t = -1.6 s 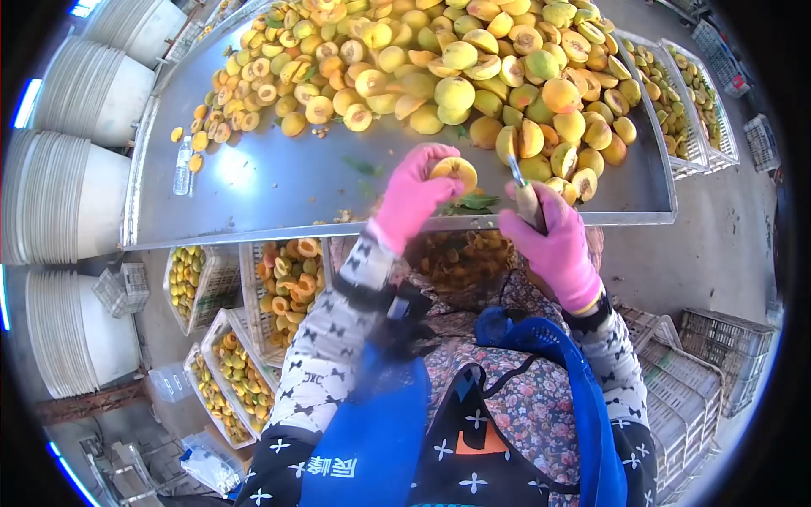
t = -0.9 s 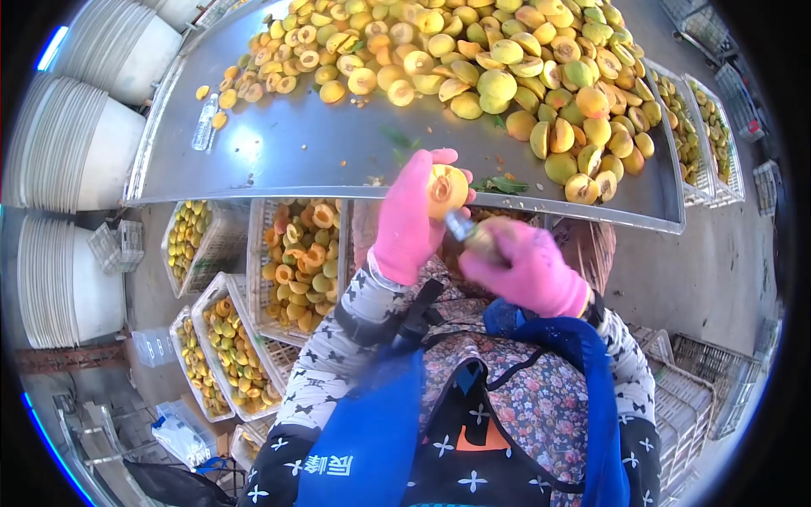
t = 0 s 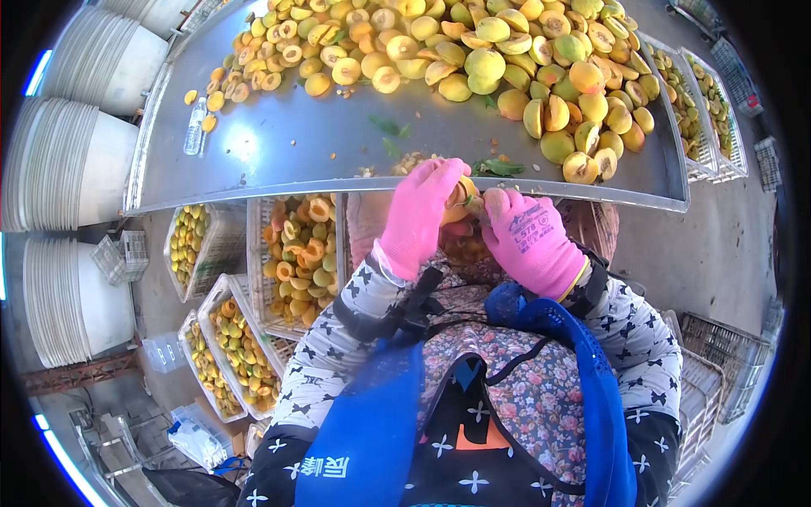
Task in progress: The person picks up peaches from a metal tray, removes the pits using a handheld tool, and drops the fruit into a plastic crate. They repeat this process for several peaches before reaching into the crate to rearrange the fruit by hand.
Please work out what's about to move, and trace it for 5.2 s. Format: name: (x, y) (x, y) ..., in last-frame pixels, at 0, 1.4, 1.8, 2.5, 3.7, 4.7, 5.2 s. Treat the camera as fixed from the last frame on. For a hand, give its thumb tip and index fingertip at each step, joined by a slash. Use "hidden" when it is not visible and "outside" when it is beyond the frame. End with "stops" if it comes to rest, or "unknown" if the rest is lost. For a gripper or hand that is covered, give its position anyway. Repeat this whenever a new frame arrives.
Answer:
pitting tool: (478, 203) (506, 245) (492, 225) (462, 136) (495, 248) (494, 166) (482, 199)
yellow peach half: (459, 199) (316, 253) hidden hidden hidden hidden hidden
yellow peach half: (346, 71) (346, 71) (346, 71) (435, 159) (454, 203) hidden hidden
yellow peach half: (387, 79) (387, 79) (387, 79) (387, 79) (387, 79) (464, 157) (454, 186)
left hand: (460, 216)/(465, 169) (319, 227)/(309, 211) (332, 82)/(317, 72) (416, 141)/(443, 133) (446, 164)/(468, 175) (452, 148)/(457, 111) (446, 157)/(458, 128)
right hand: (486, 227)/(493, 211) (504, 269)/(511, 259) (487, 246)/(499, 241) (450, 165)/(462, 137) (488, 285)/(490, 281) (477, 193)/(494, 162) (481, 214)/(488, 188)

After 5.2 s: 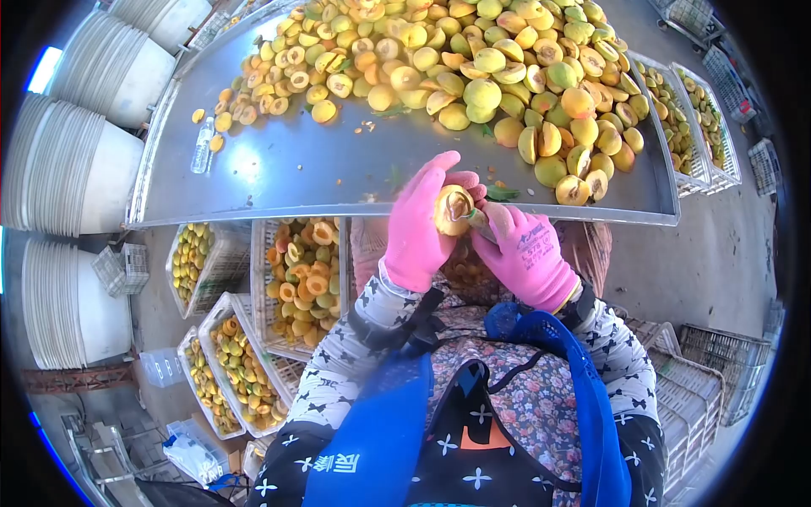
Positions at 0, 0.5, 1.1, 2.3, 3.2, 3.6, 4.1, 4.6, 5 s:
pitting tool: (479, 222) (474, 235) (472, 256) (624, 117) (498, 128) (471, 198) (464, 249) (452, 254) (447, 253)
yellow peach half: (454, 210) (456, 231) (458, 226) hidden hidden hidden hidden hidden hidden
yellow peach half: hidden hidden hidden hidden (396, 121) (440, 187) (441, 235) (436, 222) (438, 217)
left hand: (446, 184)/(457, 157) (457, 209)/(459, 177) (451, 176)/(471, 184) (287, 231)/(274, 215) (393, 110)/(403, 104) (419, 153)/(452, 152) (436, 200)/(458, 202) (412, 188)/(445, 193) (412, 188)/(443, 192)
right hand: (478, 236)/(485, 212) (473, 258)/(483, 243) (461, 287)/(462, 282) (610, 133)/(611, 111) (506, 141)/(492, 117) (477, 215)/(477, 185) (460, 267)/(466, 249) (446, 271)/(454, 254) (443, 274)/(448, 258)

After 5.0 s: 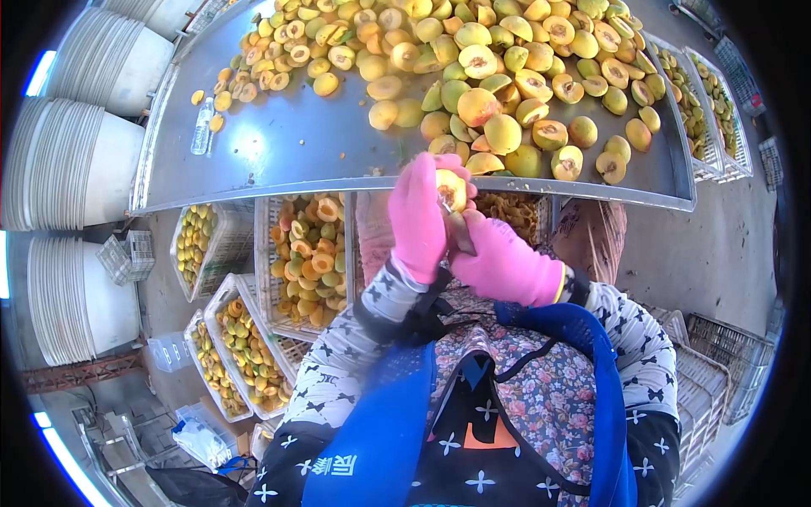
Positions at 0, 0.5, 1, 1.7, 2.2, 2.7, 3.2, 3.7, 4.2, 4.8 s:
pitting tool: (459, 231) (484, 274) (555, 233) (491, 216) (472, 235) (475, 251) (535, 216) (527, 217) (500, 210) (474, 233)
yellow peach half: (449, 191) (416, 217) hidden hidden hidden hidden hidden hidden hidden hidden
yellow peach half: (484, 164) (484, 164) (492, 159) (451, 201) (456, 196) (462, 211) hidden hidden hidden hidden
yellow peach half: (446, 148) (446, 148) (446, 148) (446, 148) (446, 148) (446, 148) (446, 148) (449, 166) (466, 197) (469, 192)
left hand: (421, 160)/(455, 164) (406, 192)/(423, 192) (497, 165)/(477, 137) (423, 162)/(462, 158) (443, 170)/(457, 160) (453, 170)/(479, 189) (377, 164)/(362, 151) (461, 159)/(454, 134) (468, 182)/(468, 163) (444, 149)/(475, 160)
right hand: (454, 253)/(460, 236) (485, 306)/(484, 295) (552, 248)/(559, 228) (486, 231)/(495, 202) (461, 257)/(472, 239) (462, 287)/(465, 282) (534, 242)/(543, 227) (526, 249)/(528, 217) (497, 226)/(507, 209) (461, 260)/(471, 243)

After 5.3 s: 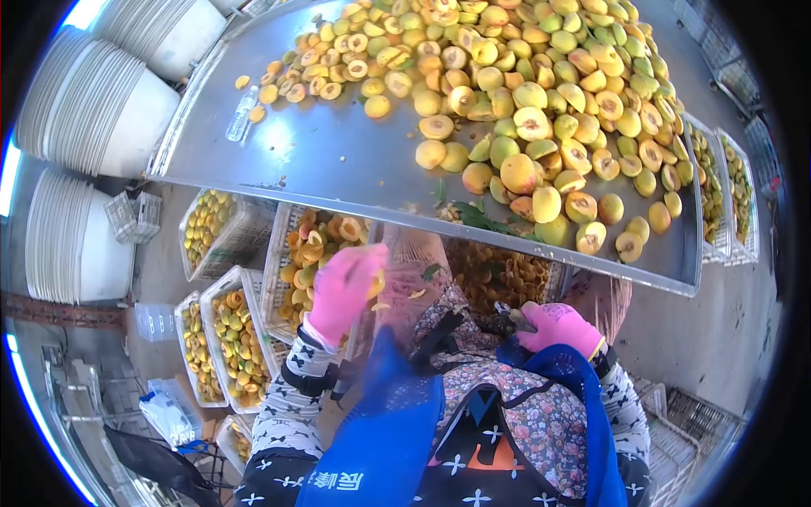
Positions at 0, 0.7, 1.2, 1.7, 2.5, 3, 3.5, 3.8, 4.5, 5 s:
pitting tool: (518, 318) (526, 294) (519, 243) (509, 268) (489, 284) (495, 300) (504, 314) (565, 282) (525, 259) (509, 279)
yellow peach half: (431, 153) (428, 156) (487, 228) (487, 247) (491, 254) (485, 264) (403, 268) hidden hidden hidden
yellow peach half: (476, 177) (476, 177) (476, 177) (476, 177) (476, 177) (476, 177) (476, 177) (476, 177) (493, 234) (509, 250)
left hand: (371, 258)/(380, 252) (421, 148)/(433, 139) (499, 233)/(503, 196) (480, 210)/(504, 210) (481, 214)/(505, 232) (481, 219)/(503, 248) (418, 240)/(427, 248) (469, 184)/(457, 159) (478, 206)/(510, 198) (504, 217)/(520, 214)
right hand: (521, 337)/(528, 326) (514, 308)/(524, 294) (518, 263)/(530, 244) (497, 290)/(510, 268) (480, 302)/(487, 294) (483, 329)/(483, 328) (498, 343)/(498, 335) (559, 296)/(570, 279) (512, 278)/(530, 251) (502, 297)/(512, 276)

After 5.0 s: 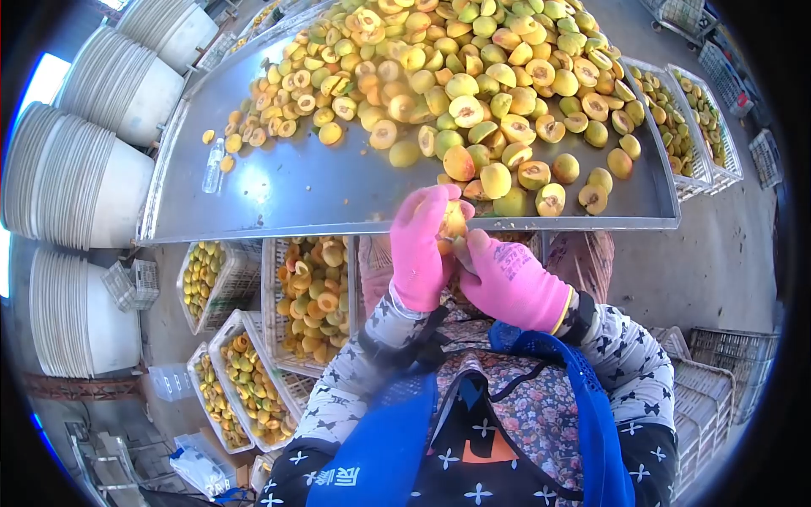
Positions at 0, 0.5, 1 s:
pitting tool: (464, 253) (473, 265) (483, 270)
left hand: (433, 195)/(454, 190) (451, 199)/(468, 210) (476, 217)/(476, 215)
right hand: (462, 271)/(465, 249) (466, 289)/(468, 281) (477, 303)/(474, 297)

